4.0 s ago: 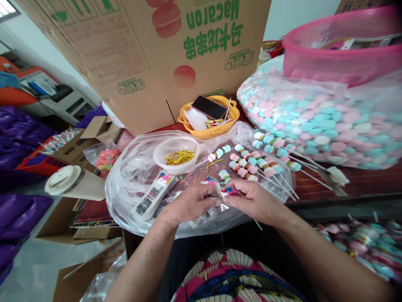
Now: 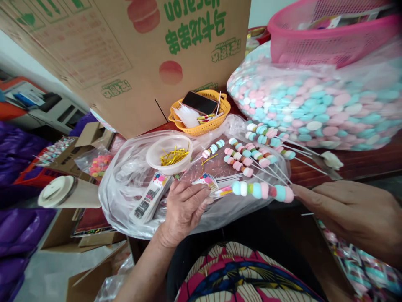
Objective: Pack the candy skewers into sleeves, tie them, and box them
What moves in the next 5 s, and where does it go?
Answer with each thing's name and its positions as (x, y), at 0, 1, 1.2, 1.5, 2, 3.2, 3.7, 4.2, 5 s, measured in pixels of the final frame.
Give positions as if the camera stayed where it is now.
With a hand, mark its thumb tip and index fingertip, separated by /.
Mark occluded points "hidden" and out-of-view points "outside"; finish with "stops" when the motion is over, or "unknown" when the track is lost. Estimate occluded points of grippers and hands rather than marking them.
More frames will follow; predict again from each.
pastel candy skewer, blue and green: hidden (266, 196) (270, 179) (239, 161) (233, 163) (262, 194) (250, 191) (235, 198) (220, 200)
clear printed candy sleeve: (210, 196) (216, 195) (219, 196) (225, 194) (218, 192) (215, 192) (224, 194) (229, 201) (217, 201)
left hand: (207, 200)/(210, 192) (212, 196)/(215, 204) (213, 199)/(219, 202) (221, 201)/(222, 195) (217, 201)/(218, 194) (213, 193)/(215, 190) (225, 198)/(228, 190) (255, 226)/(249, 187) (224, 219)/(220, 207)

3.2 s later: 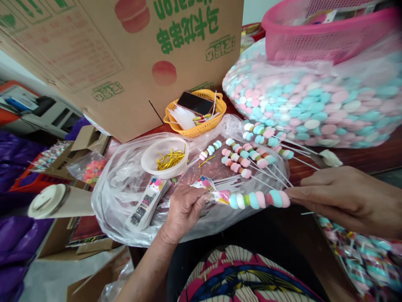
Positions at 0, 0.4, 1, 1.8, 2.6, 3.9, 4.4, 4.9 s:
pastel candy skewer, blue and green: (261, 200) (248, 196) (233, 204) (218, 206) (217, 213) (217, 204) (216, 211) (209, 206)
clear printed candy sleeve: (212, 198) (222, 200) (227, 206) (214, 207) (214, 215) (213, 206) (217, 211) (210, 207)
left hand: (210, 199)/(212, 195) (222, 204)/(226, 195) (254, 233)/(248, 191) (222, 226)/(218, 212) (217, 238)/(216, 225) (213, 215)/(214, 205) (232, 231)/(224, 213) unknown
right hand: (298, 198)/(282, 201) (283, 191)/(278, 200) (256, 190)/(260, 197) (248, 196)/(255, 204) (245, 194)/(256, 203) (247, 190)/(256, 200) (242, 199)/(242, 206) (235, 194)/(219, 193)

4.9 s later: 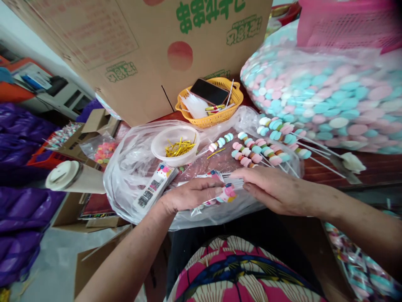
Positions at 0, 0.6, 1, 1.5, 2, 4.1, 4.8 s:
pastel candy skewer, blue and green: (219, 195) (219, 193) (208, 197) (208, 204) (183, 198) hidden hidden
clear printed candy sleeve: (219, 196) (220, 192) (208, 197) (208, 205) (183, 200) hidden hidden
right hand: (247, 187)/(229, 184) (224, 186)/(225, 183) (215, 189)/(217, 198) (212, 206)/(217, 213) (214, 151)/(214, 155) unknown

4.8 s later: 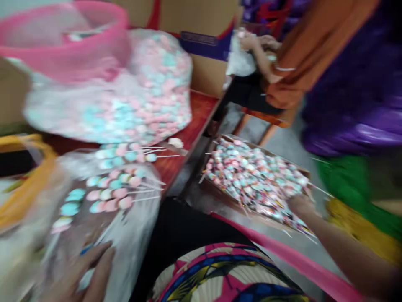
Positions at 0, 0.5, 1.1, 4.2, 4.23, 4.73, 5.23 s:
pastel candy skewer, mostly pink: (112, 205) (112, 205) (112, 205) (132, 230) (131, 231) (116, 260) (109, 268)
clear printed candy sleeve: (87, 264) (87, 264) outside outside outside outside outside

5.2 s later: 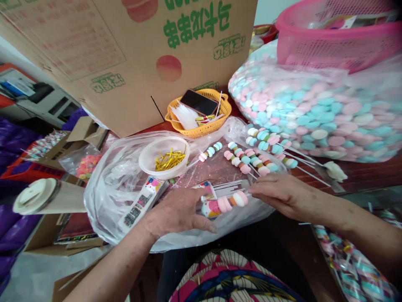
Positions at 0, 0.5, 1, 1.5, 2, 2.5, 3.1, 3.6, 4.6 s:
pastel candy skewer, mostly pink: (224, 205) (221, 207) (219, 207) (219, 203) (218, 200) (221, 205) (222, 216) (222, 212) (220, 209)
clear printed candy sleeve: (207, 208) (216, 209) (213, 210) (213, 203) (215, 200) (219, 205) (218, 218) (219, 213) (218, 209)
left hand: (215, 227)/(210, 205) (235, 235)/(224, 215) (218, 231)/(218, 218) (219, 213)/(213, 203) (226, 210)/(213, 201) (238, 226)/(223, 208) (226, 257)/(222, 232) (235, 244)/(224, 224) (233, 227)/(227, 210)
right hand: (257, 193)/(252, 202) (251, 200)/(243, 207) (255, 195)/(244, 203) (251, 197)/(247, 205) (253, 195)/(245, 202) (247, 195)/(240, 201) (258, 201)/(246, 201) (246, 203)/(240, 209) (242, 203)/(240, 212)

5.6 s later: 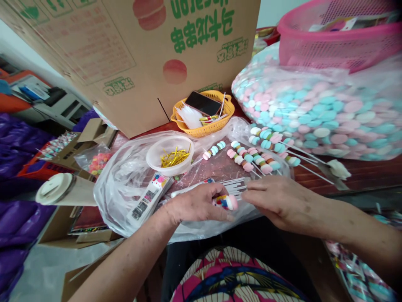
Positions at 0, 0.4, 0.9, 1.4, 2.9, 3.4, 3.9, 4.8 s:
pastel candy skewer, mostly pink: (223, 202) (224, 197) (221, 202) (221, 208) (217, 201) (209, 205) (202, 212) (186, 211)
clear printed candy sleeve: (220, 202) (222, 197) (219, 203) (217, 208) (216, 202) (209, 206) (202, 212) (185, 213)
left hand: (236, 220)/(229, 207) (236, 206)/(231, 203) (230, 230)/(220, 213) (226, 235)/(214, 220) (222, 189)/(225, 190) (219, 212)/(216, 220) (208, 212)/(204, 220) (191, 193)/(194, 197)
right hand: (256, 200)/(251, 210) (253, 197)/(248, 205) (257, 196)/(251, 206) (258, 201)/(254, 211) (221, 199)/(218, 191) (212, 203)/(219, 210) (212, 208)/(204, 207) (212, 180)/(214, 186)

